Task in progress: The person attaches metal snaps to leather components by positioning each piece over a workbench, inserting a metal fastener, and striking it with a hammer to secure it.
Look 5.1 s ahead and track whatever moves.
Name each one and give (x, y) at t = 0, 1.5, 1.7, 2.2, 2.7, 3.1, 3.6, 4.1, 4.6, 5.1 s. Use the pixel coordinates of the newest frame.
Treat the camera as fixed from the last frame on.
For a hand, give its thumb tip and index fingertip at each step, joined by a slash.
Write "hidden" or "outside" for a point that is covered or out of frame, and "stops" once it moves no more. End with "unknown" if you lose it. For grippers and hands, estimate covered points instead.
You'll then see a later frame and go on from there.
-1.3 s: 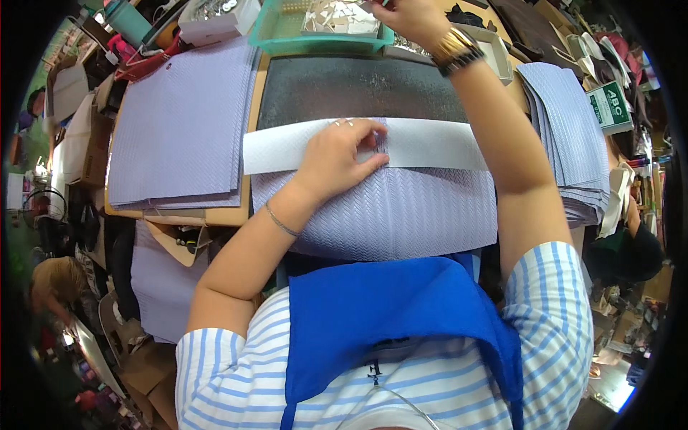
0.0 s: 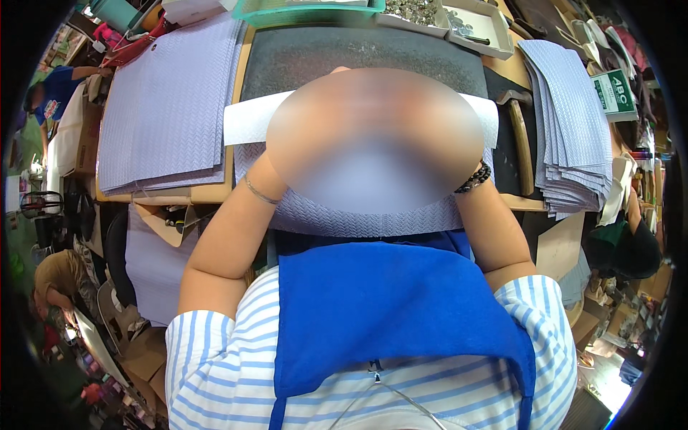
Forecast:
lavender woven leather sheet: (363, 177) (368, 165) stops
wooden-handled hammer: (521, 140) (521, 140) (521, 140) (521, 140) (521, 140) (521, 140) (521, 140) (530, 134) (423, 136) (403, 124)
small metal washer: hidden hidden hidden (469, 18) (368, 112) (372, 115) stops
left hand: (359, 112)/(360, 87) (361, 119)/(362, 115) (369, 120)/(368, 115) (369, 119)/(367, 114) (367, 124)/(362, 95) (365, 124)/(362, 93) (366, 121)/(365, 108) (369, 120)/(367, 113) (363, 120)/(363, 113) (377, 132)/(363, 69)
right hand: (377, 114)/(385, 105) (431, 35)/(429, 27) (464, 30)/(466, 27) (468, 19)/(469, 16) (377, 109)/(372, 101) (378, 120)/(374, 108) (401, 119)/(409, 92) (519, 147)/(522, 139) (441, 170)/(445, 121) (440, 156)/(423, 103)

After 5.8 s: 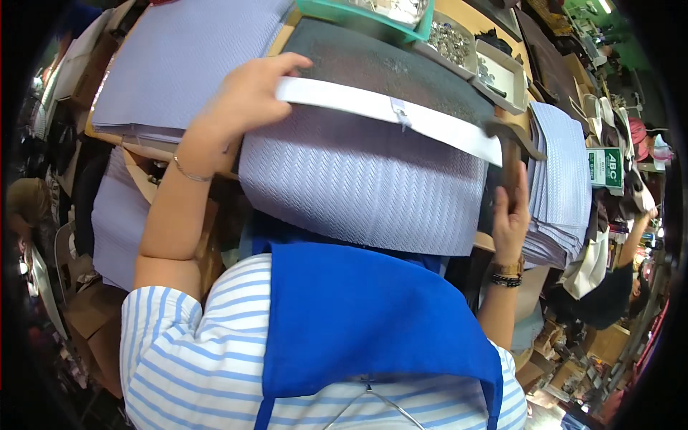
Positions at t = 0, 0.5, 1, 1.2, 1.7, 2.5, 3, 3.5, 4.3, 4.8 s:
lavender woven leather sheet: (368, 172) (334, 106) (202, 67) (200, 64) (189, 54) stops
lavender woven leather sheet: (563, 167) (563, 167) (563, 167) (571, 173) (566, 170) (420, 171) (379, 158) (384, 150) (383, 149) (377, 151)
round metal snap: hidden hidden hidden hidden hidden hidden (458, 40) (412, 77) (416, 73) (400, 79)
left hand: (301, 101)/(310, 62) (241, 48)/(227, 51) (172, 57)/(147, 49) unknown
right hand: (498, 189)/(517, 161) (558, 186)/(564, 180) (557, 200)/(568, 193) (557, 196)/(566, 188) (563, 189)/(565, 186) (438, 48)/(440, 40) (457, 44)/(456, 40) (422, 78)/(412, 70) (416, 78)/(419, 66) (403, 86)/(408, 80)

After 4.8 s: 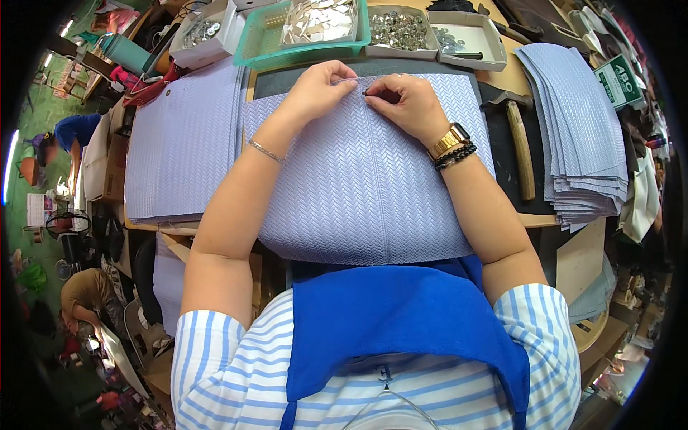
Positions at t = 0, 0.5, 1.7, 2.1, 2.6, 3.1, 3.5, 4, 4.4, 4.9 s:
lavender woven leather sheet: (374, 170) (371, 168) (368, 190) (367, 190) (368, 193) (376, 195) stops
small white backing square: hidden hidden hidden (326, 5) (349, 59) (376, 138) stops
small metal washer: hidden hidden hidden hidden hidden hidden hidden hidden (453, 38) (419, 64)
left hand: (354, 82)/(351, 80) (354, 84)/(352, 81) (375, 143)/(372, 140) (375, 143)/(372, 140) (372, 145)/(367, 125) (367, 136)/(364, 120) (365, 132)/(361, 114) (372, 137)/(371, 132) stops
right hand: (370, 100)/(372, 91) (366, 95)/(367, 83) (331, 7)/(334, 4) (329, 7)/(330, 4) (353, 64)/(357, 53) (380, 134)/(389, 128) (380, 132)/(385, 124) (451, 36)/(450, 32) (455, 41)/(457, 37) (422, 73)/(419, 65)

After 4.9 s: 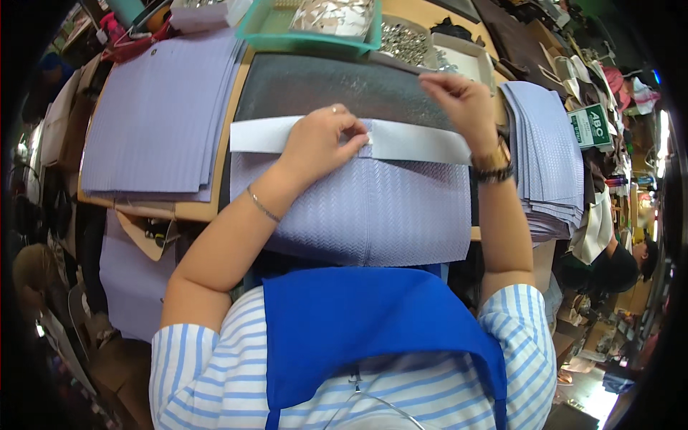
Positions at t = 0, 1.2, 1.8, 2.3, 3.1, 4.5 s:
lavender woven leather sheet: (355, 193) (356, 196) (354, 198) (354, 196) (354, 167) (168, 102)
lavender woven leather sheet: (545, 138) (545, 138) (545, 138) (545, 138) (545, 138) (478, 142)
wooden-handled hammer: hidden (506, 161) (416, 162) (405, 147) (495, 155) hidden
round metal snap: hidden hidden hidden hidden (364, 96) (164, 43)
small metal washer: (421, 78) (368, 137) (367, 137) (366, 138) hidden hidden
left hand: (361, 138)/(358, 133) (362, 139)/(359, 133) (360, 139)/(354, 134) (368, 151)/(354, 86) (252, 129)/(244, 108) (193, 105)/(234, 116)
right hand: (422, 87)/(420, 79) (489, 171)/(496, 163) (421, 190)/(426, 143) (425, 172)/(410, 126) (489, 178)/(503, 151) (467, 174)/(452, 168)

